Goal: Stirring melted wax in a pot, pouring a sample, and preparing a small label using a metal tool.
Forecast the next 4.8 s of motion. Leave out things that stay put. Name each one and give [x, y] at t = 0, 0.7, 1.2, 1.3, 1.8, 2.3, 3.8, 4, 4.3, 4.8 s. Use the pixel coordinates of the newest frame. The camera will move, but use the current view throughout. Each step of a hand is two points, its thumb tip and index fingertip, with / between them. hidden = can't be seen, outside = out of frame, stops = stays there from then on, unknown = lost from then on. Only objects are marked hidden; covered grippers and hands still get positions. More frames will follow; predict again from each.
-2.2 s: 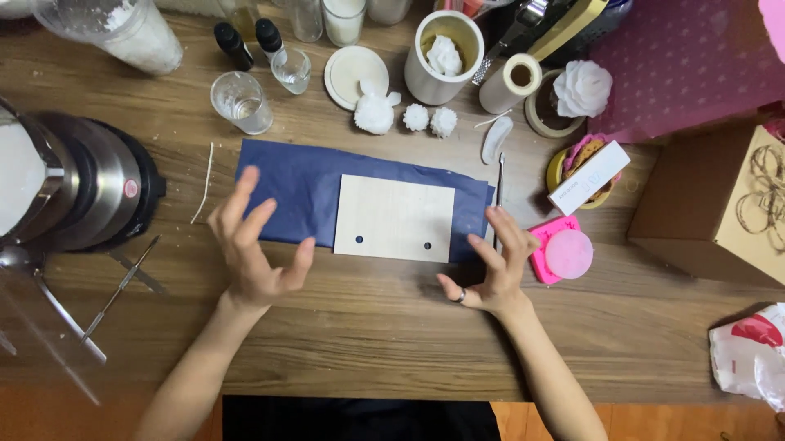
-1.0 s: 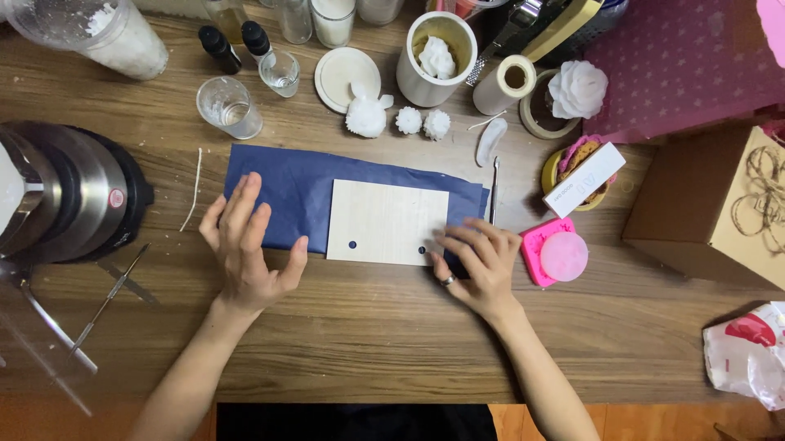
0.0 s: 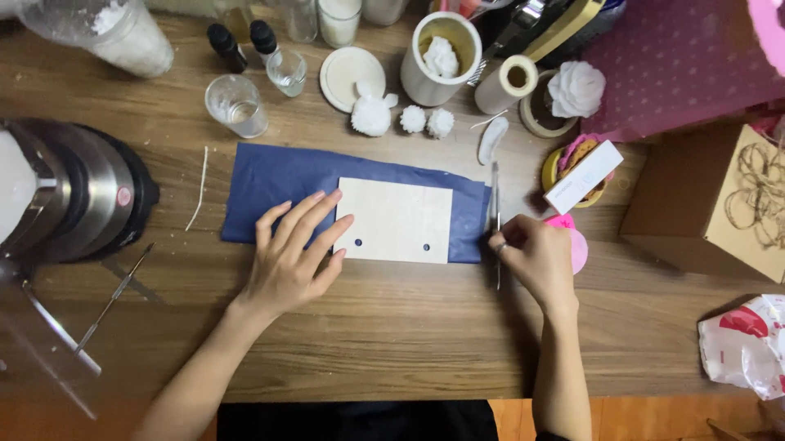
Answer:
thin double-ended metal sculpting tool: [497, 224] [450, 280] [483, 254] [474, 257] [496, 244] [523, 235] [510, 257] [508, 256] [503, 257] [500, 255]
left hand: [344, 247]/[355, 218] [401, 274]/[402, 274] [260, 256]/[270, 269] [123, 255]/[166, 290] outside outside [420, 278]/[422, 257] stops
right hand: [494, 239]/[502, 238] [467, 289]/[464, 282] [492, 267]/[491, 262] [485, 272]/[485, 265] [497, 253]/[504, 250] [527, 242]/[519, 232] [490, 252]/[478, 256] [487, 253]/[476, 255] [484, 254]/[473, 257] [480, 251]/[471, 257]

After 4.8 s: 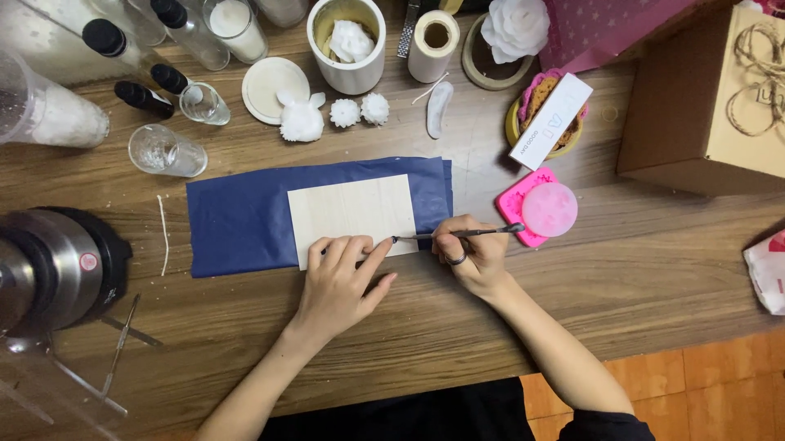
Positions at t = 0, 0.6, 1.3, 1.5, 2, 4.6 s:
thin double-ended metal sculpting tool: [456, 233] [454, 245] [442, 255] [442, 254] [452, 241] [505, 264]
left hand: [390, 274]/[389, 245] [387, 269]/[385, 243] [387, 269]/[386, 245] [387, 268]/[384, 244] [387, 268]/[384, 244] [111, 434]/[104, 386]
right hand: [437, 233]/[433, 239] [430, 246]/[428, 246] [421, 253]/[421, 254] [420, 253]/[422, 254] [426, 239]/[427, 243] [467, 278]/[492, 279]

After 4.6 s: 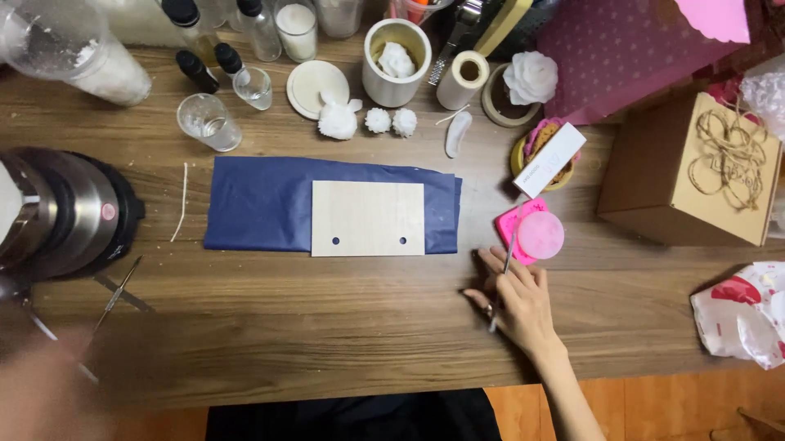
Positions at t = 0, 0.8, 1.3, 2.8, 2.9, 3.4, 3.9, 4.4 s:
thin double-ended metal sculpting tool: [503, 279] [356, 335] [343, 313] [363, 305] [365, 304] [369, 308] [361, 315] [358, 320]
left hand: [139, 377]/[147, 325] [309, 335]/[297, 324] [316, 325]/[306, 317] outside outside outside [51, 368]/[52, 363] [19, 374]/[34, 381]
right hand: [467, 288]/[489, 292] [342, 378]/[363, 351] [331, 351]/[349, 337] [358, 343]/[379, 340] [362, 345]/[384, 337] [369, 350]/[386, 346] [362, 346]/[379, 354] [358, 351]/[378, 358]

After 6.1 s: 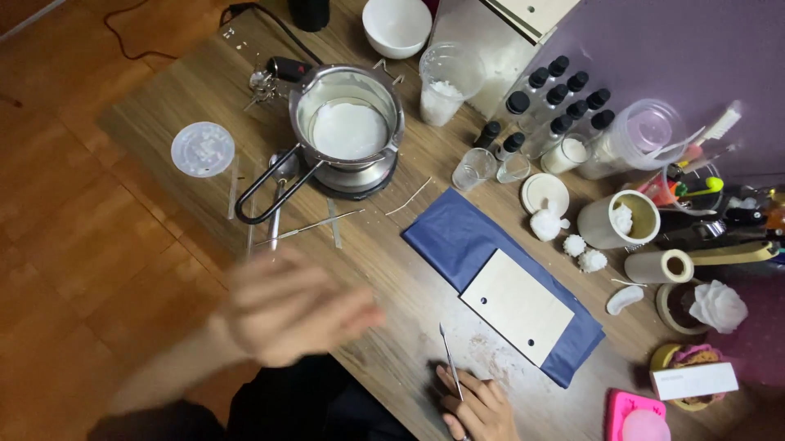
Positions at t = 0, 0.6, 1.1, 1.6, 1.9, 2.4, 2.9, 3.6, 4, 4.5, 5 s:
thin double-ended metal sculpting tool: [455, 380] [531, 403] [523, 322] [538, 322] [604, 392] [627, 342] [623, 335] [613, 330] [616, 333] [599, 332] [596, 331]
pale wooden board with two holes: [516, 307] [516, 307] [516, 307] [516, 307] [516, 307] [526, 304] [538, 307] [557, 308] [590, 326] [521, 361] [608, 355]
left hand: [390, 310]/[368, 295] [531, 324]/[533, 338] [496, 260]/[503, 274] [507, 278]/[503, 293] [510, 314]/[523, 293] [489, 331]/[539, 288] [496, 334]/[542, 290] [493, 333]/[549, 295] [494, 352]/[534, 317] [424, 395]/[459, 350] [488, 381]/[522, 327]
right hand: [444, 419]/[446, 405] [516, 419]/[497, 393] [542, 368]/[541, 370] [573, 360]/[566, 358] [606, 367]/[587, 370] [651, 387]/[647, 391] [647, 381]/[643, 387] [637, 377]/[636, 383] [638, 378]/[638, 383] [642, 382]/[632, 382] [643, 378]/[631, 380]

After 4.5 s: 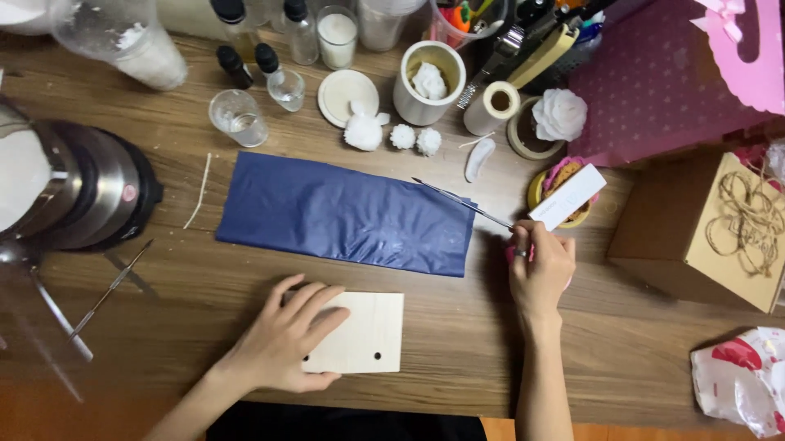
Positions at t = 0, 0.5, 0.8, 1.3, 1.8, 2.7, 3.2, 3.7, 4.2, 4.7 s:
dark blue sheet: [347, 214] [347, 214] [347, 214] [347, 214] [347, 214] [345, 215] [347, 216] [349, 236] [344, 256] [341, 257]
left hand: [335, 373]/[343, 313] [378, 328]/[384, 258] [386, 315]/[387, 244] [383, 313]/[383, 245] [356, 226]/[360, 182] [340, 195]/[340, 169] [337, 200]/[335, 194] [321, 299]/[324, 300] [311, 341]/[311, 344] [350, 370]/[365, 318]

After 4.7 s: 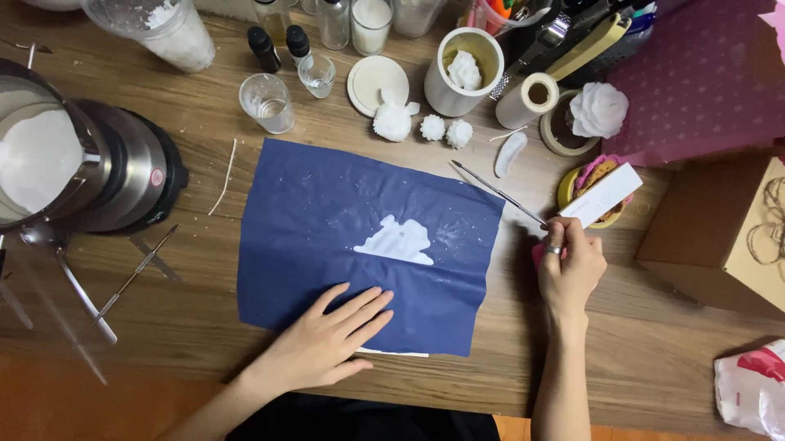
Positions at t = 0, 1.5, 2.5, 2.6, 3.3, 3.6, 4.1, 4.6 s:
thin double-ended metal sculpting tool: [507, 198] [455, 230] stops
dark blue sheet: [365, 250] [365, 250] [368, 251] [367, 253] [370, 235] [368, 250] stops
left hand: [372, 363]/[390, 312] [316, 335]/[321, 314] [308, 326]/[315, 329] [312, 322]/[317, 322] [326, 286]/[331, 283] [370, 277]/[373, 255] [396, 282]/[398, 240] [394, 285]/[402, 248]
right hand: [558, 229]/[548, 230] [422, 356]/[436, 333] [412, 360]/[425, 352] [406, 365]/[425, 350] [443, 314]/[447, 305] [428, 301]/[430, 277] [404, 309]/[402, 243] [407, 306]/[404, 243]

